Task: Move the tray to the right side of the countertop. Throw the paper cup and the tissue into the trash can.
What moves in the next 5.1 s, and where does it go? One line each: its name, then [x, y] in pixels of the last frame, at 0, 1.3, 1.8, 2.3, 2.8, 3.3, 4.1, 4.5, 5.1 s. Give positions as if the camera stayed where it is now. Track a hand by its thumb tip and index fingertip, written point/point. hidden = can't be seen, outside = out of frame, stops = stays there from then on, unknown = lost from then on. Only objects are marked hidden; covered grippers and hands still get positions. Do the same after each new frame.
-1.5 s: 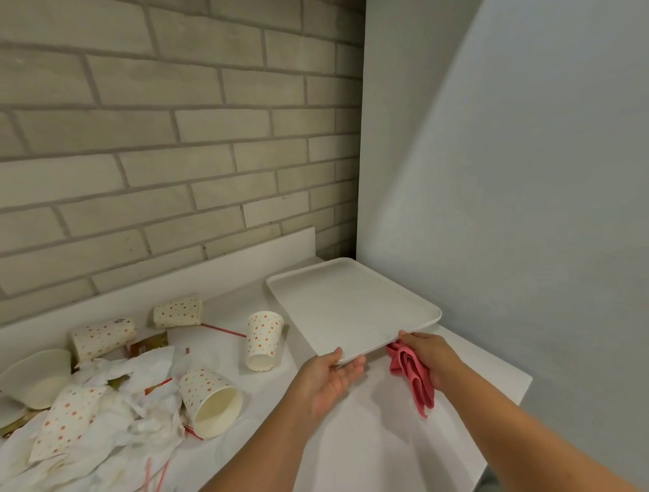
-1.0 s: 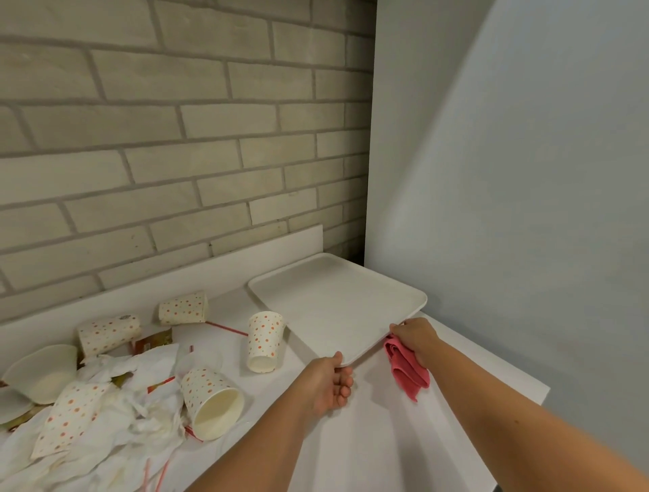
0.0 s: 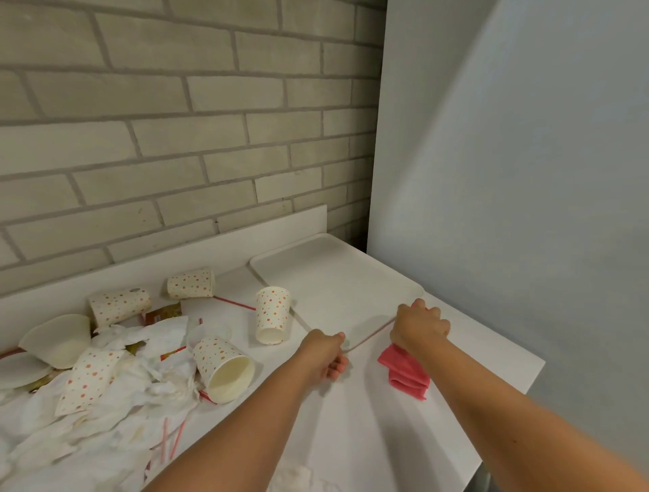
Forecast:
pink cloth: [406, 369] [411, 351] stops
polka-dot paper cup: [272, 314] [272, 310] [240, 297] [227, 344] [377, 441] outside outside stops
polka-dot paper cup: [223, 369] [234, 360] [208, 352] [173, 431] outside outside outside stops
crumpled white tissue: [301, 480] [301, 480] [301, 480] [301, 480] [311, 481] [322, 482] [301, 473] outside outside
left hand: [340, 334]/[341, 350] [238, 380]/[241, 331] [238, 362]/[211, 323] [251, 408]/[219, 363] outside/[341, 454] outside/[317, 460] outside/[300, 452] [327, 478]/[350, 437] outside
right hand: [405, 331]/[405, 314] [264, 338]/[281, 283] [204, 329]/[247, 277] [196, 373]/[188, 408] outside/[385, 463] outside outside outside/[397, 491] outside

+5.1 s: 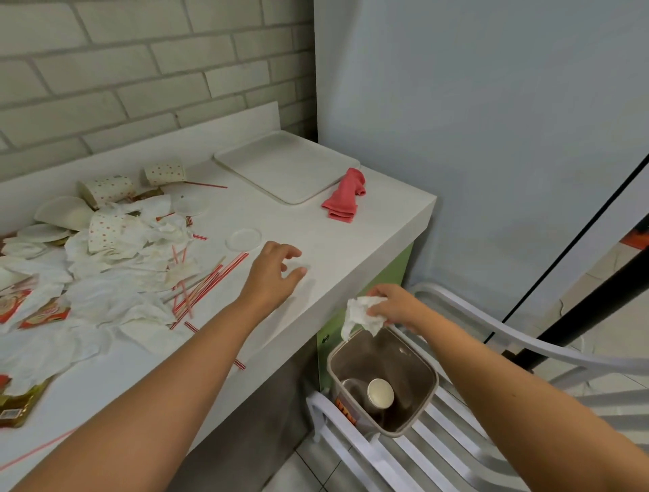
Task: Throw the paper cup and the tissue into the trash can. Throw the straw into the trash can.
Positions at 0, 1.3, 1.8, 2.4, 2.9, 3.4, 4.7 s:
crumpled white tissue: [363, 314] [353, 385] stops
bunch of red striped straws: [207, 286] [215, 278] [230, 282] [236, 278] [231, 262] [241, 265] [337, 289]
left hand: [306, 263]/[301, 248] [192, 284]/[200, 286] [200, 283]/[203, 285] [191, 281]/[207, 272] [198, 266]/[216, 257] [194, 269]/[218, 245] [273, 285]/[274, 288]
right hand: [374, 314]/[366, 304] [243, 271]/[222, 267] [249, 259]/[250, 262] [253, 260]/[253, 259] [240, 249]/[243, 250] [268, 267]/[261, 265] [318, 309]/[331, 308]

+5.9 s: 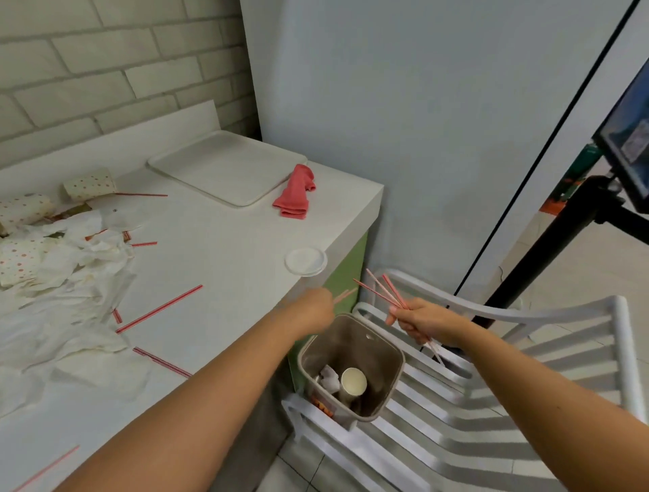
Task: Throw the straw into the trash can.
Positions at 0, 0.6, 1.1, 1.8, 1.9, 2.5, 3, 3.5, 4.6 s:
bunch of red striped straws: [398, 303] [349, 369] [343, 374] stops
white round cup lid: [305, 261] [305, 261] [303, 261] [339, 339] [340, 357] hidden hidden hidden hidden
few red striped straws: [162, 362] [162, 362] [162, 362] [162, 362] [162, 362] [185, 372] [191, 373] [194, 333] [6, 266]
small white tissue: [107, 367] [107, 367] [107, 367] [107, 367] [107, 367] [107, 367] [107, 367] [107, 367] [106, 335]
left hand: [322, 307]/[322, 312] [343, 335]/[328, 335] [314, 279]/[314, 290] [197, 338]/[219, 336] [192, 343]/[214, 341] [183, 366]/[184, 363] [179, 359]/[186, 361] [170, 359]/[185, 343] outside/[11, 267]
right hand: [388, 309]/[387, 327] [351, 336]/[361, 345] [309, 245]/[321, 256] [348, 329]/[341, 321] [344, 338]/[339, 327] [242, 301]/[246, 310] [187, 302]/[166, 294] [202, 306]/[206, 311] [124, 344]/[119, 328]

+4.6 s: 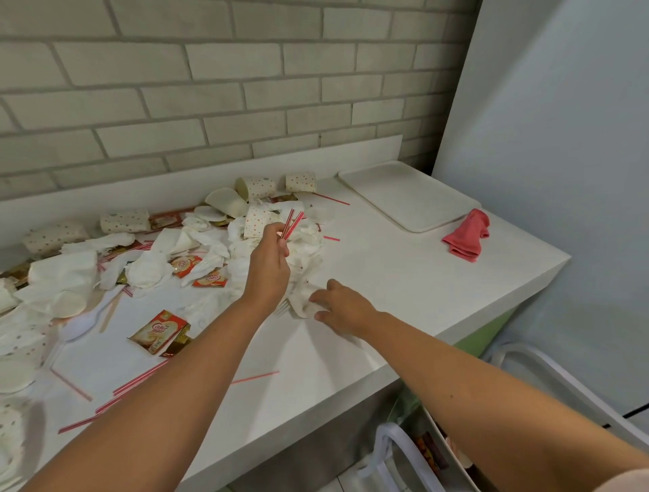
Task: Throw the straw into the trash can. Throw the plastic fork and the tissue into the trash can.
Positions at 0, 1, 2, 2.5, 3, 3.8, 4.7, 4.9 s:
few red striped straws: [289, 227] [488, 318] hidden hidden hidden hidden hidden hidden
small white tissue: [303, 298] [504, 365] [481, 461] stops
wad of white tissues: [239, 274] [239, 274] [239, 274] [239, 274] [267, 272] [275, 256] [431, 269] [485, 300]
white plastic fork: [281, 306] [281, 306] [281, 306] [285, 302] [290, 298] [304, 258] [435, 260] [485, 285]
left hand: [279, 238]/[286, 229] [481, 306]/[488, 310] [466, 324]/[471, 323] [323, 281]/[333, 267] [284, 287]/[258, 263] [248, 240]/[247, 239] [424, 264]/[425, 252] [474, 297]/[486, 286]
right hand: [315, 311]/[311, 297] [502, 343]/[505, 349] [481, 338]/[477, 348] [380, 297]/[372, 298] [318, 289]/[295, 273] [309, 262]/[315, 264] [428, 272]/[421, 270] [476, 301]/[473, 297]

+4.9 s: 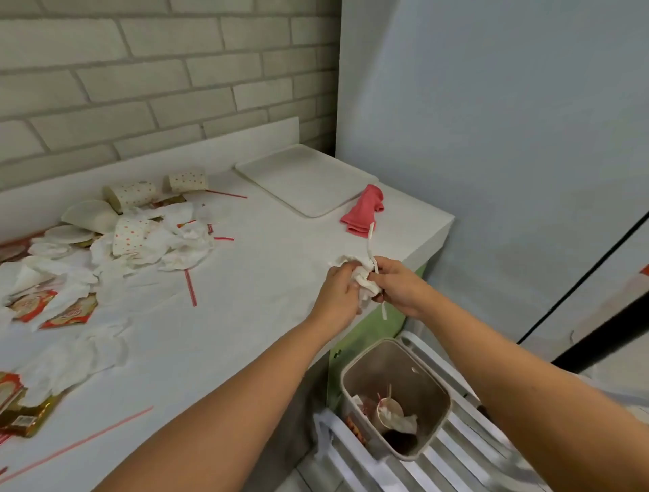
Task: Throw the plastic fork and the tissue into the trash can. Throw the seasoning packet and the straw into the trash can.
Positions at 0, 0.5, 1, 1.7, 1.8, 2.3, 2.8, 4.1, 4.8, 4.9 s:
wad of white tissues: [362, 278] [418, 340] [397, 399] [378, 411] stops
white plastic fork: [373, 260] [435, 326] hidden hidden hidden hidden hidden hidden hidden hidden
bunch of red straws: outside outside outside outside outside outside [3, 441] [19, 409] outside outside
left hand: [355, 276]/[367, 263] [392, 341]/[386, 316] [377, 341]/[371, 318] [340, 290]/[346, 283] [309, 287]/[313, 279] [99, 370]/[109, 356] outside outside outside outside
right hand: [360, 279]/[354, 276] [428, 345]/[422, 346] [400, 381]/[403, 390] [343, 318]/[350, 330] [316, 309]/[320, 319] [141, 377]/[134, 373] [60, 448]/[58, 435] outside [37, 348]/[21, 361] [30, 342]/[7, 362]

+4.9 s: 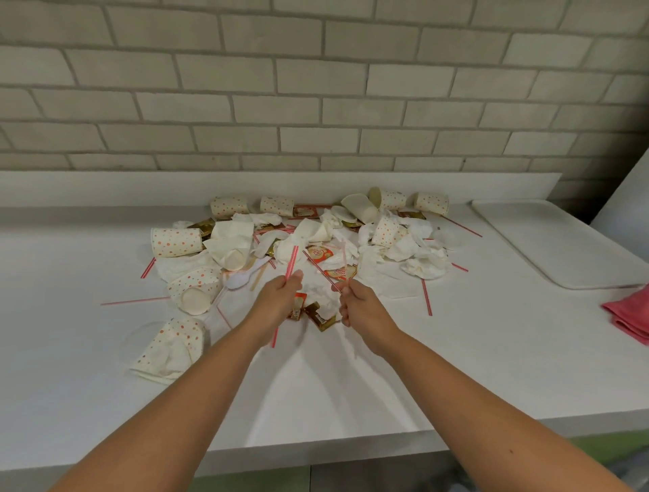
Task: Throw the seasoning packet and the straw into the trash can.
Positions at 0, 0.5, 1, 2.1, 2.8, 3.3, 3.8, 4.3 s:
bunch of red straws: [288, 278] [286, 277] [289, 277] [615, 386] [569, 462] outside outside hidden
gold seasoning packet: [320, 317] [320, 317] [327, 317] outside hidden hidden hidden hidden
crumpled white napkin: [327, 299] [341, 301] [355, 302] outside outside outside outside hidden
left hand: [299, 267]/[299, 278] [285, 274]/[300, 284] [289, 267]/[300, 281] outside/[648, 392] outside/[605, 463] [630, 449]/[640, 441] [460, 335]/[470, 331] [246, 323]/[247, 311]
right hand: [345, 285]/[330, 291] [316, 288]/[314, 306] [340, 318]/[335, 301] outside outside [633, 461]/[626, 469] [490, 353]/[483, 358] [290, 348]/[286, 333]

